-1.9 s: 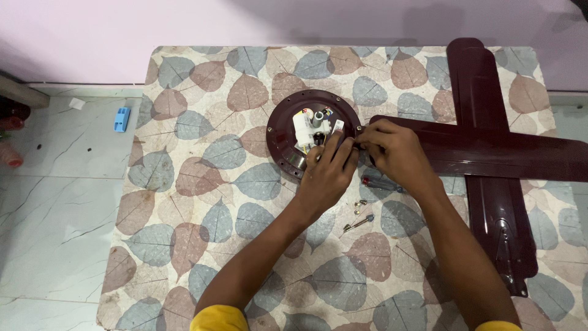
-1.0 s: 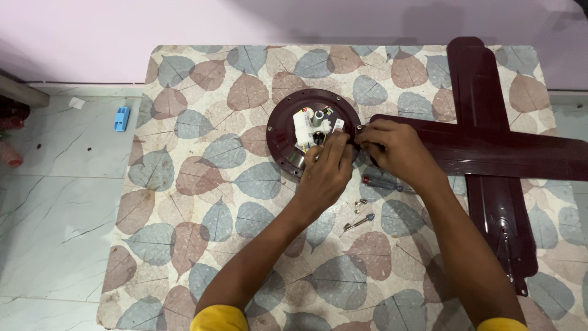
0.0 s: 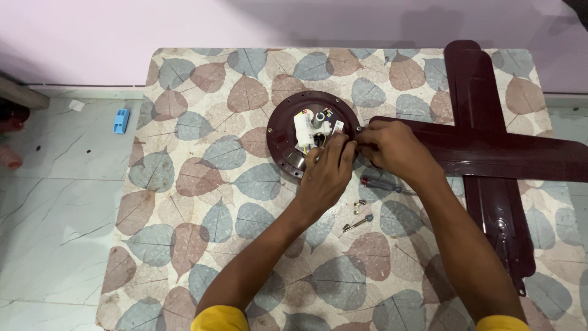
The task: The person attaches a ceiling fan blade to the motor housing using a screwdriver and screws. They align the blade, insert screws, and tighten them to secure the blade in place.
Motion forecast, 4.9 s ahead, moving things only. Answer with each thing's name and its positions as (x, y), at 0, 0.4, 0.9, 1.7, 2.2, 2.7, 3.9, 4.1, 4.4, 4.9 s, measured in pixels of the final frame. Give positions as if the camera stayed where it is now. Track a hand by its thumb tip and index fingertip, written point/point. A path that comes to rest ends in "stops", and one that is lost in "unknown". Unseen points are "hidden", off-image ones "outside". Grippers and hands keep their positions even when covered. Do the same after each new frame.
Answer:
screwdriver with red-capped handle: (384, 186) (384, 186) (384, 186) (384, 186) (384, 186) (372, 185) (397, 109) (384, 106) (378, 108) (379, 108)
left hand: (341, 163)/(349, 142) (342, 161)/(351, 141) (343, 162)/(349, 142) (344, 165)/(351, 143) (344, 166)/(351, 146) (348, 167)/(349, 142) (362, 128)/(365, 112) (349, 110)/(362, 95) (362, 107)/(368, 96) (368, 113)/(378, 93)
right hand: (361, 151)/(358, 139) (358, 151)/(354, 135) (356, 150)/(360, 138) (356, 149)/(362, 141) (355, 150)/(359, 140) (371, 192)/(372, 184) (409, 104)/(407, 96) (398, 100)/(393, 90) (390, 99)/(387, 91) (384, 102)/(383, 90)

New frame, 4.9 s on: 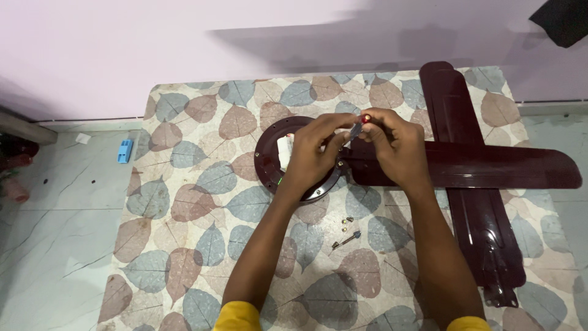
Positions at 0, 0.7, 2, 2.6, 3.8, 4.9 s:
right hand: (364, 125)/(362, 113) (357, 126)/(356, 115) (353, 133)/(351, 118) stops

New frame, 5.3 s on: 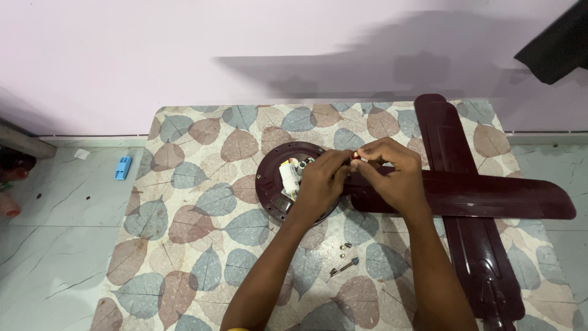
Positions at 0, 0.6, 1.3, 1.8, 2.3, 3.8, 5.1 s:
right hand: (354, 162)/(360, 159) (356, 159)/(363, 151) (358, 161)/(357, 148) (352, 167)/(350, 150) (351, 164)/(358, 154) (353, 160)/(356, 143) (352, 160)/(355, 150)

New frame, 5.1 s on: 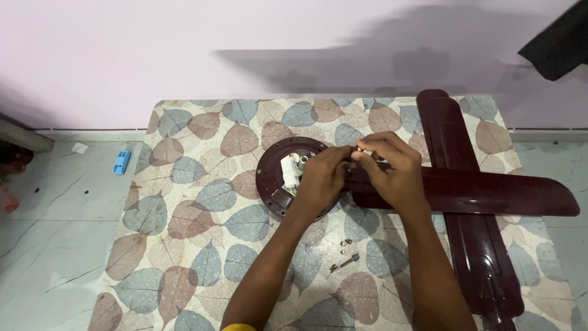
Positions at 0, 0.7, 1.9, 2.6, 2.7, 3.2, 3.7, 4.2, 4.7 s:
left hand: (343, 163)/(352, 147) (348, 169)/(355, 149) (346, 170)/(355, 156) (347, 166)/(352, 162) (342, 169)/(350, 165) (352, 164)/(358, 158) (350, 163)/(362, 151) (352, 170)/(351, 161) (355, 166)/(357, 144)
right hand: (353, 154)/(356, 143) (353, 150)/(374, 159) (355, 153)/(365, 153) (352, 160)/(352, 151) (350, 161)/(357, 154) (354, 154)/(371, 157) (358, 151)/(377, 156) (352, 171)/(353, 156) (355, 153)/(358, 140)

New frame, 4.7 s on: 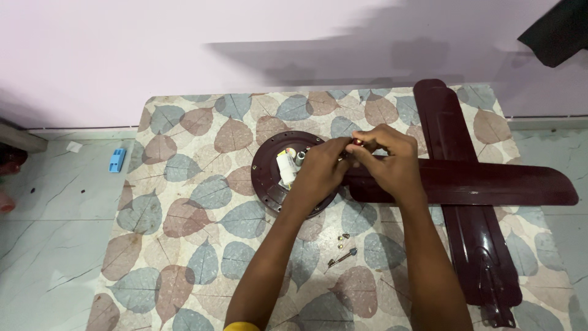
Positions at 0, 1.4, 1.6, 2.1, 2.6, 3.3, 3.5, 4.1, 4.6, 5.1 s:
screwdriver with red-capped handle: (354, 147) (352, 142) (352, 140) (355, 142) (357, 144) (356, 144) (355, 145) (356, 145) (360, 146) (349, 162)
left hand: (351, 161)/(353, 138) (339, 149)/(339, 148) (340, 149)/(340, 145) (338, 158)/(343, 145) (341, 152)/(346, 145) (339, 159)/(350, 146) (340, 158)/(349, 146) (345, 157)/(352, 125) (332, 149)/(329, 133) (334, 157)/(333, 146)
right hand: (350, 147)/(353, 134) (346, 146)/(346, 134) (347, 143)/(351, 132) (348, 139)/(356, 138) (347, 154)/(352, 140) (345, 148)/(349, 134) (347, 148)/(353, 134) (347, 147)/(354, 132) (355, 144)/(353, 125) (350, 160)/(348, 141)

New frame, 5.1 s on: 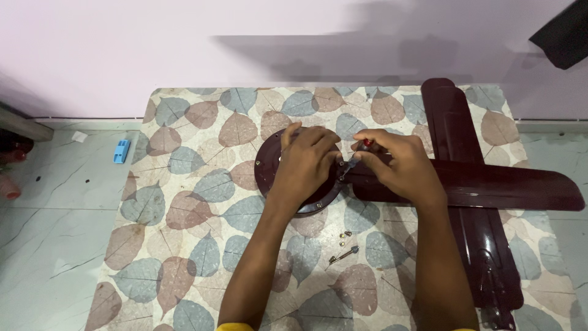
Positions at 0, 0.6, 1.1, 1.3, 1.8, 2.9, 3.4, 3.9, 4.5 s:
left hand: (339, 154)/(339, 143) (354, 165)/(354, 147) (355, 167)/(355, 149) (354, 165)/(354, 149) (353, 168)/(349, 155) (358, 170)/(354, 161) (360, 171)/(355, 157) (357, 172)/(353, 158) (358, 171)/(358, 149)
right hand: (355, 157)/(354, 138) (356, 162)/(357, 145) (357, 161)/(358, 146) (354, 164)/(356, 149) (362, 160)/(357, 138) (358, 164)/(360, 148) (358, 166)/(361, 153) stops

